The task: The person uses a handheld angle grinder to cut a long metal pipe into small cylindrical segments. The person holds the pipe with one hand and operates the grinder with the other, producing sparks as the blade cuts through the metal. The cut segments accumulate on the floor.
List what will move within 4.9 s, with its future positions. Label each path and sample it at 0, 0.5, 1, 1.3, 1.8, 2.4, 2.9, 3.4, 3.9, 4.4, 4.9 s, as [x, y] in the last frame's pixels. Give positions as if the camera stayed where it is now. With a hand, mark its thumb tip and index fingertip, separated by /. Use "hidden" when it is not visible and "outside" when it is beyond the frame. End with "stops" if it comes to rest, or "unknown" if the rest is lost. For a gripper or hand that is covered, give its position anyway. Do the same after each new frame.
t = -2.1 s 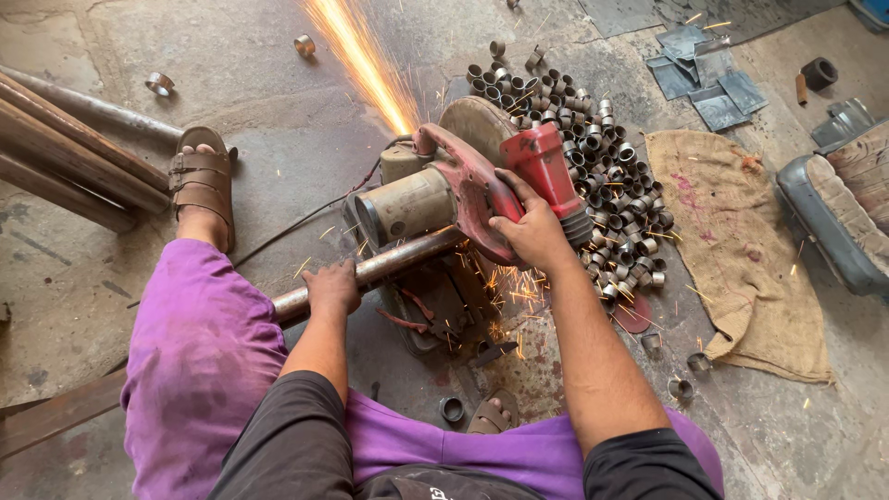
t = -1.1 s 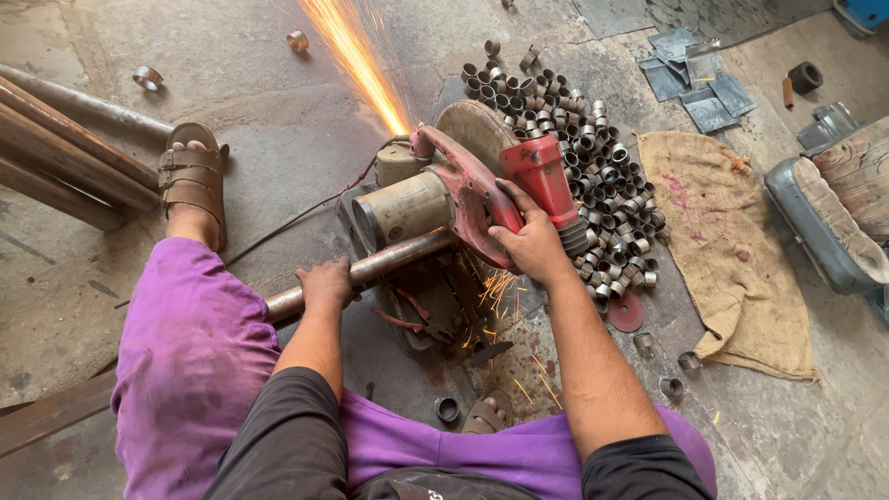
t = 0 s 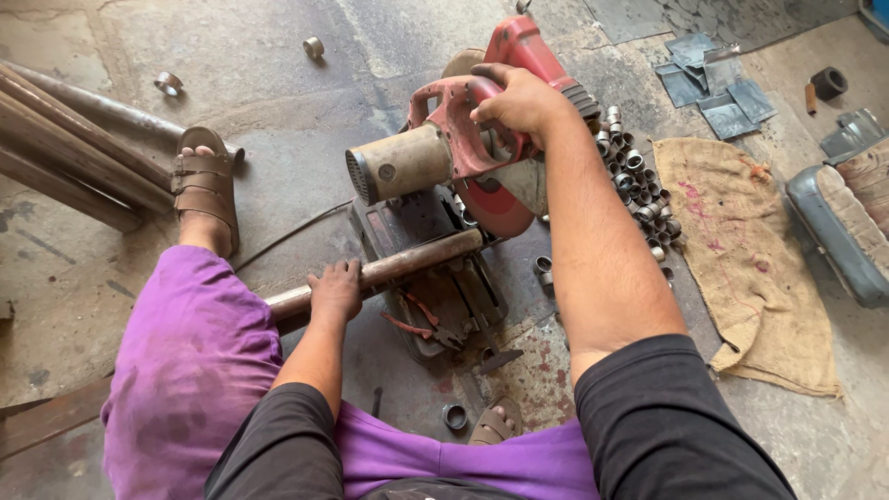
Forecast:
red chop saw: [463, 143] [462, 146] [459, 146] [458, 149] [460, 163] [459, 169] [460, 171] [460, 172] [460, 174] [460, 177] [459, 181]
right hand: [478, 121]/[476, 68] [476, 126]/[474, 71] [477, 126]/[476, 70] [484, 134]/[475, 78] [484, 156]/[481, 102] [486, 171]/[486, 119] [484, 172]/[486, 120] [485, 174]/[487, 122] [486, 179]/[487, 126] [486, 185]/[489, 133] [489, 195]/[493, 143]

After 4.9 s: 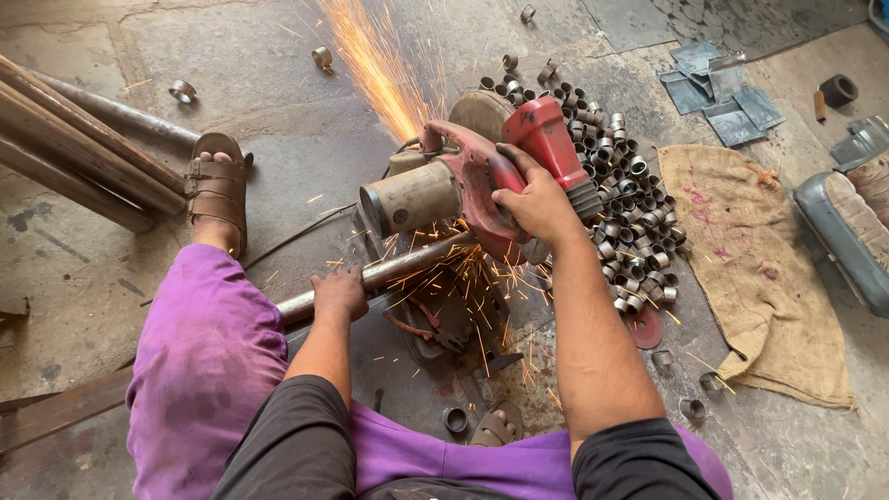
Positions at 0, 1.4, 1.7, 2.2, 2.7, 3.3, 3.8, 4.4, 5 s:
red chop saw: [468, 185] [469, 194] [469, 197] [470, 199] [468, 201] [469, 202] [471, 204] [467, 168] [466, 139]
shiny steel pipe: [375, 276] [376, 277] [376, 277] [377, 278] [374, 279] [374, 280] [374, 280] [377, 269] [386, 263]
right hand: [497, 199]/[502, 147] [498, 220]/[505, 170] [498, 223]/[503, 174] [500, 228]/[505, 181] [499, 232]/[507, 185] [501, 236]/[507, 188] [503, 239]/[511, 194] [496, 175]/[495, 123] [483, 118]/[483, 67]

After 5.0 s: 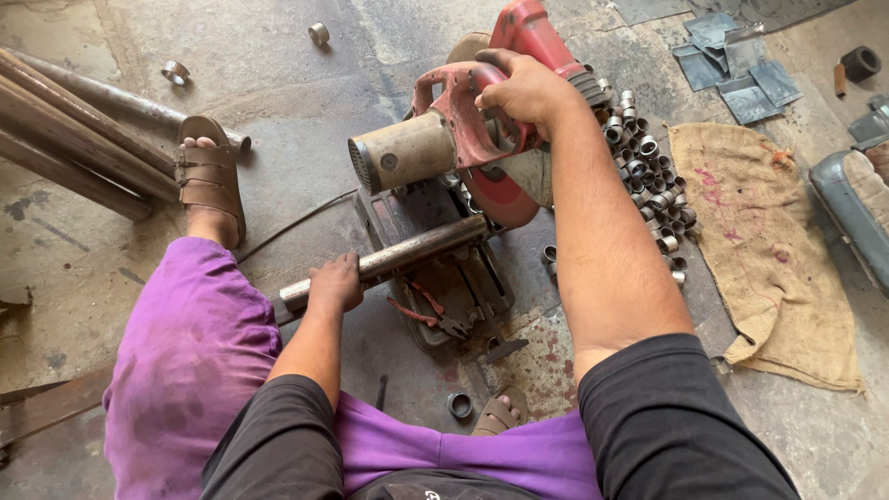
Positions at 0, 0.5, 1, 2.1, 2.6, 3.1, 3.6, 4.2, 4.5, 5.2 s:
red chop saw: [464, 131] [463, 133] [465, 133] [460, 115] [457, 122] [454, 124] [451, 125] [453, 144] [452, 151] [454, 154]
shiny steel pipe: [385, 261] [391, 261] [394, 262] [407, 229] [366, 253] [383, 267] [383, 262] stops
left hand: [359, 284]/[353, 261] [357, 281]/[361, 253] [367, 289]/[361, 264] [400, 242]/[397, 228] [341, 281]/[335, 248] [372, 287]/[358, 254] [370, 281]/[355, 259] stops
right hand: [482, 108]/[481, 52] [481, 109]/[478, 56] [482, 109]/[479, 53] [474, 75]/[467, 31] [467, 79]/[456, 38] [466, 89]/[459, 40] [468, 95]/[461, 38] [480, 134]/[476, 77] [482, 148]/[479, 93] [481, 153]/[479, 99]

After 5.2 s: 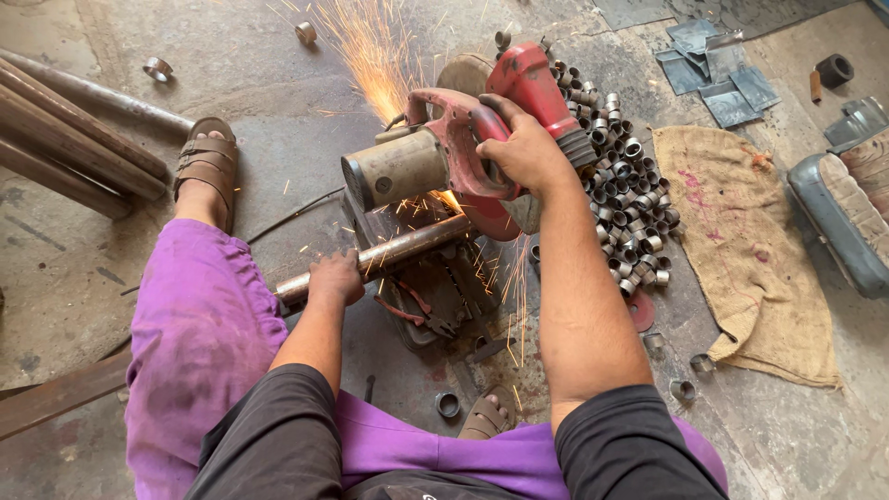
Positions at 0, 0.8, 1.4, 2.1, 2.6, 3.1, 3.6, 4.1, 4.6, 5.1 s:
red chop saw: [456, 153] [457, 153] [458, 155] [458, 156] [457, 158] [456, 163] [457, 165] [458, 170] [459, 174] [460, 177]
right hand: [483, 152]/[481, 99] [483, 154]/[483, 101] [483, 163]/[484, 104] [486, 168]/[487, 111] [487, 178]/[488, 117] [485, 186]/[490, 121] [484, 192]/[491, 129] [486, 196]/[492, 137] [488, 205]/[493, 148] [490, 212]/[496, 157]

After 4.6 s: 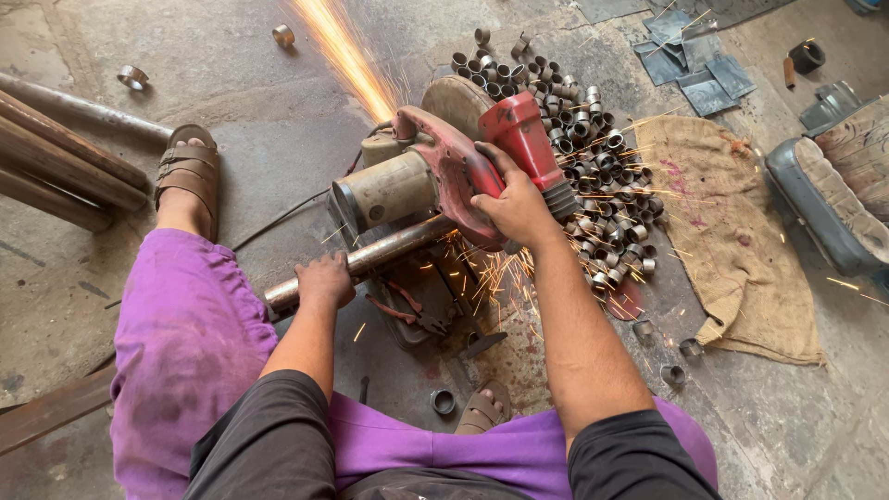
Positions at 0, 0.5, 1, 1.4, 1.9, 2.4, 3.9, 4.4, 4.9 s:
red chop saw: [444, 172] [445, 175] [445, 180] [447, 181] [447, 182] [450, 185] [442, 128] stops
shiny steel pipe: [361, 262] [360, 262] [361, 262] [362, 262] [363, 263] [365, 264] [379, 249] stops
left hand: [340, 279]/[339, 259] [342, 279]/[339, 261] [348, 282]/[340, 260] [351, 283]/[340, 262] [356, 285]/[342, 260] [362, 288]/[346, 262] [347, 278]/[341, 248] stops
right hand: [475, 203]/[478, 144] [476, 209]/[481, 153] [478, 215]/[481, 160] [480, 218]/[482, 163] [482, 221]/[487, 167] [486, 224]/[490, 171] [465, 113]/[459, 51] [464, 116]/[458, 57] [467, 123]/[461, 63]

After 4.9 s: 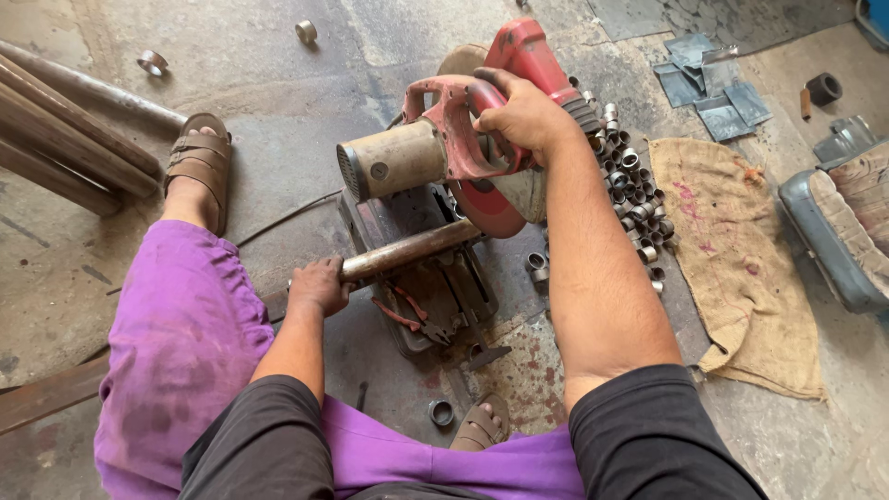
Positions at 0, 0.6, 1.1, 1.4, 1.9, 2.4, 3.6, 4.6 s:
red chop saw: [454, 140] [454, 142] [451, 147] [452, 153] [452, 155] [454, 154] [455, 159] [454, 165]
right hand: [481, 133]/[478, 73] [482, 136]/[478, 76] [479, 146]/[477, 87] [481, 158]/[480, 100] [481, 158]/[481, 103] [482, 160]/[477, 107] [483, 168]/[479, 116] [484, 179]/[482, 128]

